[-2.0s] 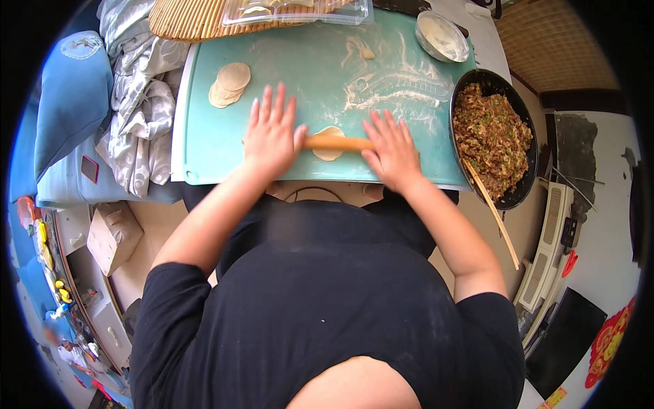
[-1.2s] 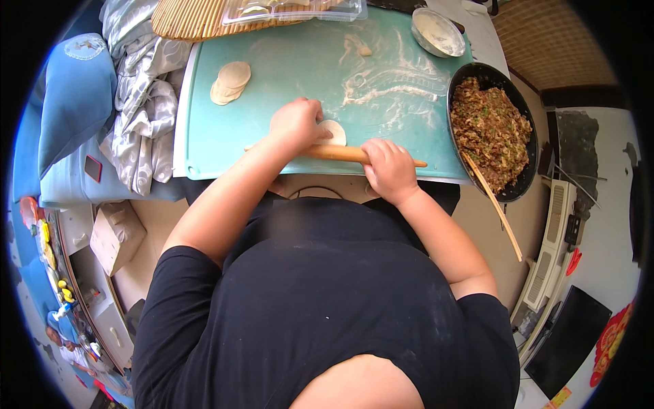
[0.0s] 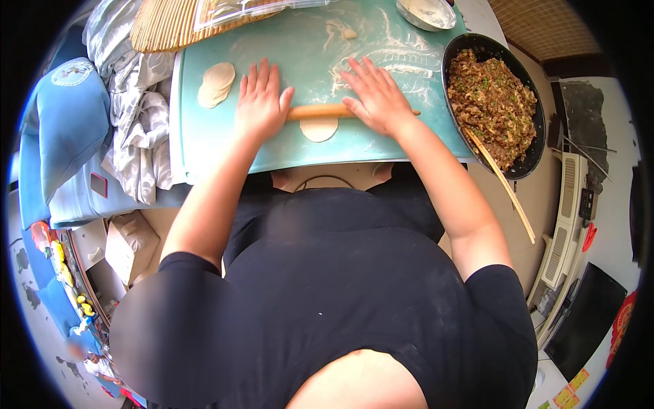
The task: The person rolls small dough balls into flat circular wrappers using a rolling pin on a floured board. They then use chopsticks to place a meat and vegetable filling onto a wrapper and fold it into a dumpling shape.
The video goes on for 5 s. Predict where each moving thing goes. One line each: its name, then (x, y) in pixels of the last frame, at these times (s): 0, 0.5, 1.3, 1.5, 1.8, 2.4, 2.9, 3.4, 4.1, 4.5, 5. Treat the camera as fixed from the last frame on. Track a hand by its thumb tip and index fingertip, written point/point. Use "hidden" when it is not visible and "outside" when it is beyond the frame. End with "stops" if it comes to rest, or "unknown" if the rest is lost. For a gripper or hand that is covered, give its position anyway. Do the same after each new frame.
wooden rolling pin: (327, 110) (338, 146) (370, 123) (376, 124) (380, 127) (379, 126) stops
round dumpling wrapper: (319, 124) (326, 127) (244, 88) (224, 80) stops
small dough piece: (349, 34) (349, 34) (349, 34) (349, 34) (345, 38) (337, 48) (341, 57) (314, 69) (297, 84) (307, 63) (320, 38)
left hand: (290, 92)/(276, 67) (322, 116)/(315, 107) (268, 62)/(269, 47) (334, 47)/(342, 34) (340, 75)/(345, 65) (336, 45)/(334, 46) (337, 53)/(338, 51) (319, 62)/(319, 63) (297, 95)/(297, 79) (308, 84)/(300, 74) (328, 66)/(325, 44)
right hand: (345, 104)/(345, 75) (362, 154)/(358, 135) (399, 139)/(403, 120) (396, 138)/(403, 121) (392, 142)/(401, 123) (391, 141)/(401, 121) (395, 141)/(403, 121) (399, 139)/(405, 120) (402, 137)/(407, 119) (403, 137)/(408, 119) (407, 142)/(410, 123)

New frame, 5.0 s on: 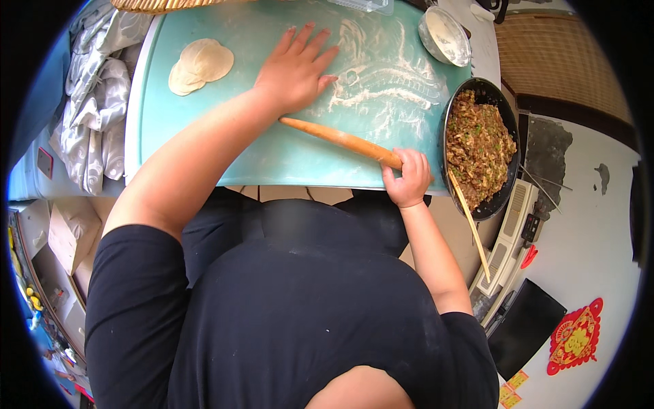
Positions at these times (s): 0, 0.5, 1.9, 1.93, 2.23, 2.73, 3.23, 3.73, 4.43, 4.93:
wooden rolling pin: (360, 145) (361, 140) (391, 80) (391, 79) (396, 89) (397, 94) stops
pair of wooden chopsticks: (470, 223) (470, 223) (470, 223) (470, 223) (470, 223) (470, 223) (470, 223) (470, 223) (506, 223) (487, 215)
round dumpling wrapper: (207, 59) (207, 59) (285, 111) (286, 111) (287, 114) (328, 154) (381, 206) (379, 171) (401, 175) (432, 188)
stack of dumpling wrappers: (198, 69) (198, 69) (288, 128) (289, 129) (295, 125) stops
small dough piece: (330, 34) (352, 13) stops
left hand: (327, 69)/(332, 42) (306, 44)/(303, 42) (279, 119)/(281, 98) (279, 118)/(279, 99) (274, 114)/(275, 101) (307, 126)/(303, 111) (356, 187)/(359, 170) (361, 155)/(360, 145) (379, 167)/(381, 154) (412, 170)/(412, 165)
right hand: (386, 165)/(396, 148) (384, 160)/(395, 144) (394, 113)/(406, 100) (394, 110)/(406, 97) (388, 119)/(400, 105) (319, 151)/(328, 121) (375, 157)/(362, 146) (453, 229)/(462, 223) (503, 203)/(494, 195) (483, 194)/(474, 186)

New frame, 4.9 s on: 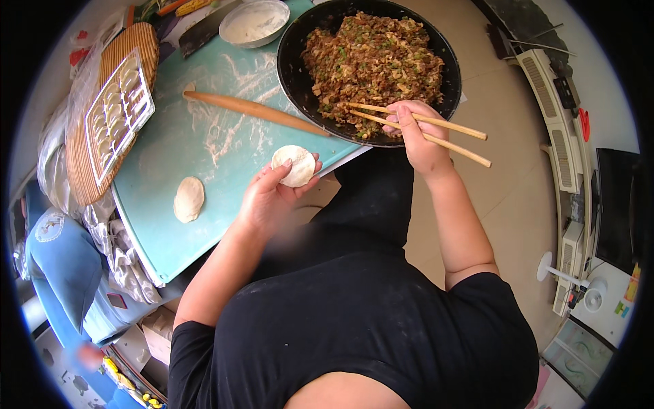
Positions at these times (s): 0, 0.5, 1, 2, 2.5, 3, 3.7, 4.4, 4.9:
pair of wooden chopsticks: (420, 126) (417, 119) (363, 192) (442, 136) (440, 144) (442, 131) (456, 122) (415, 129) (386, 134)
round dumpling wrapper: (293, 166) (297, 136) (303, 128) (309, 126) (328, 121) (323, 123) (323, 128) (321, 159) (291, 175)
left hand: (287, 161)/(303, 149) (287, 128)/(303, 122) (279, 117)/(306, 110) (281, 114)/(312, 107) (301, 103)/(328, 96) (292, 106)/(325, 100) (294, 107)/(330, 104) (284, 132)/(333, 134) (248, 157)/(300, 147)
right hand: (400, 108)/(389, 108) (407, 99)/(391, 101) (355, 188)/(354, 176) (483, 125)/(457, 120) (465, 139)/(444, 131) (476, 120)/(451, 116) (490, 117)/(468, 110) (460, 97)/(438, 108) (438, 100)/(415, 111)

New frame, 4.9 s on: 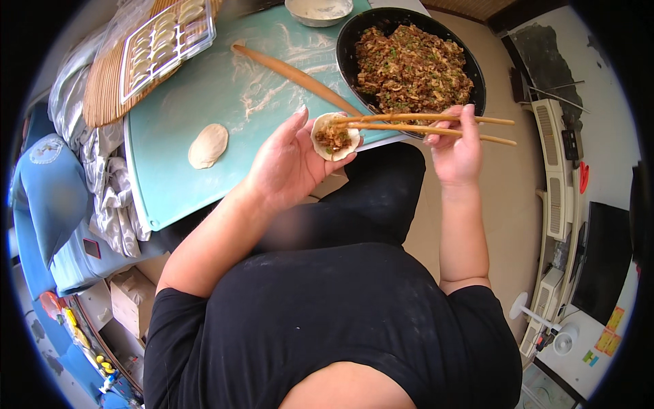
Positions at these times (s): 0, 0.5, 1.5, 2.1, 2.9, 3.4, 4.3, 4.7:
pair of wooden chopsticks: (424, 124) (370, 150) (292, 188) (326, 164) (395, 130) (453, 138) (449, 145) (449, 145)
round dumpling wrapper: (335, 136) (279, 162) (253, 189) (255, 185) (254, 183) (250, 185) (254, 206) (258, 208)
left hand: (302, 107)/(348, 115) (241, 135)/(289, 136) (215, 168)/(261, 160) (211, 168)/(256, 158) (226, 169)/(254, 158) (230, 176)/(255, 164) (248, 193)/(268, 178) (249, 196)/(268, 179)
right hand: (470, 108)/(450, 112) (447, 96)/(419, 110) (383, 112)/(350, 136) (411, 114)/(384, 127) (462, 116)/(434, 115) (450, 118)/(444, 122) (279, 223)/(264, 217) (274, 214)/(263, 211)

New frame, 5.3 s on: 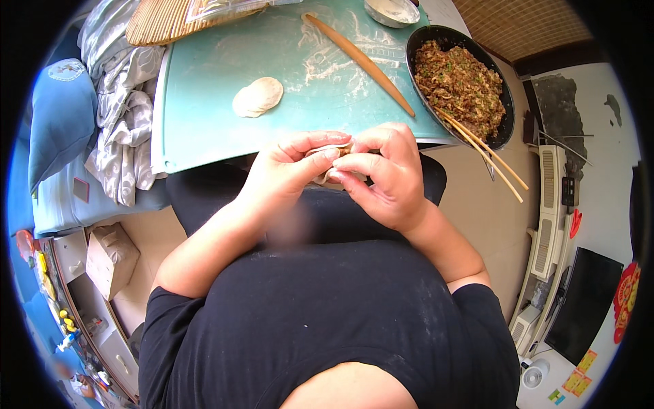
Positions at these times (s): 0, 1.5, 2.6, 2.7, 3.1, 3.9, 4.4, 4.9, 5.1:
pair of wooden chopsticks: (483, 152) (483, 152) (466, 157) (457, 156) (449, 158) (440, 151) (499, 146) (483, 152) (483, 152)
round dumpling wrapper: (330, 164) (311, 144) (346, 144) (347, 145) (339, 149) (347, 150) (332, 144) (334, 143) (344, 149)
left hand: (331, 152)/(343, 139) (323, 162)/(320, 120) (335, 141)/(352, 122) (335, 149)/(351, 121) (327, 155)/(348, 125) (337, 156)/(355, 127) (316, 125)/(336, 122) (327, 131)/(338, 122) (336, 135)/(348, 128)
right hand: (340, 173)/(343, 163) (481, 170)/(483, 168) (532, 164)/(508, 154) (524, 163)/(498, 154) (512, 156)/(486, 153) (494, 143)/(473, 143) (514, 139)/(501, 137) (456, 155)/(451, 172) (393, 182)/(403, 164)

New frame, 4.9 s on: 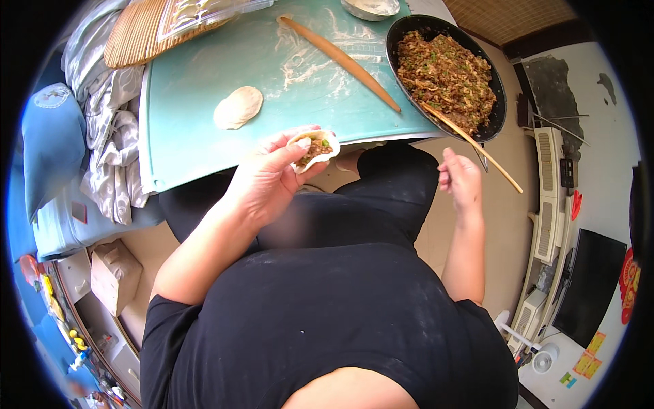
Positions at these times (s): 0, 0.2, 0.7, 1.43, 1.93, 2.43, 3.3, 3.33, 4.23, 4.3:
round dumpling wrapper: (314, 150) (323, 156) (317, 157) (308, 172) (357, 115) (355, 121) (352, 130) (351, 129) (315, 156) (312, 155)
left hand: (304, 139)/(317, 128) (312, 143)/(327, 133) (314, 170)/(324, 144) (327, 184)/(325, 126) (258, 108)/(282, 121) (252, 108)/(214, 82) (233, 87)/(224, 73) (241, 90)/(234, 74) (325, 171)/(322, 139) (323, 173)/(322, 138)
right hand: (446, 149)/(442, 167) (378, 186)/(386, 167) (324, 172)/(325, 165) (328, 166)/(326, 158) (374, 109)/(368, 108) unknown

